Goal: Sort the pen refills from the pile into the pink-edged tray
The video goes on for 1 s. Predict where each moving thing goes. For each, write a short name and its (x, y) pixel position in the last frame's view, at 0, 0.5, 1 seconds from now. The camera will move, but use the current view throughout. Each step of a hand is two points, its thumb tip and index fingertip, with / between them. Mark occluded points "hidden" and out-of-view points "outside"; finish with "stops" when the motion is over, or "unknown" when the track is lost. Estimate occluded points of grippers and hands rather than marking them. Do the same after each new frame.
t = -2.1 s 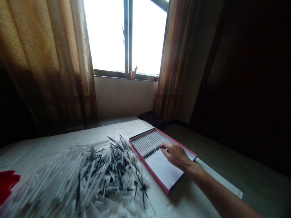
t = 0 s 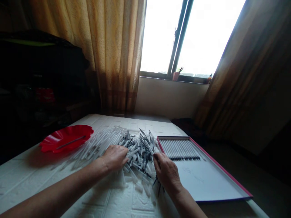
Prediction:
left hand: (128, 158)/(126, 159) (120, 158)/(119, 161) (115, 155)/(115, 158)
right hand: (155, 158)/(152, 158) (153, 164)/(148, 168) (154, 166)/(150, 170)

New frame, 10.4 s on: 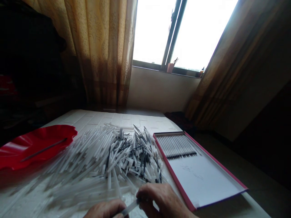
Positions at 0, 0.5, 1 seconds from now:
translucent white pen barrel: (129, 209) (130, 210) (131, 187)
right hand: (144, 203)/(138, 202) (142, 205)/(139, 206) (156, 184)/(153, 185)

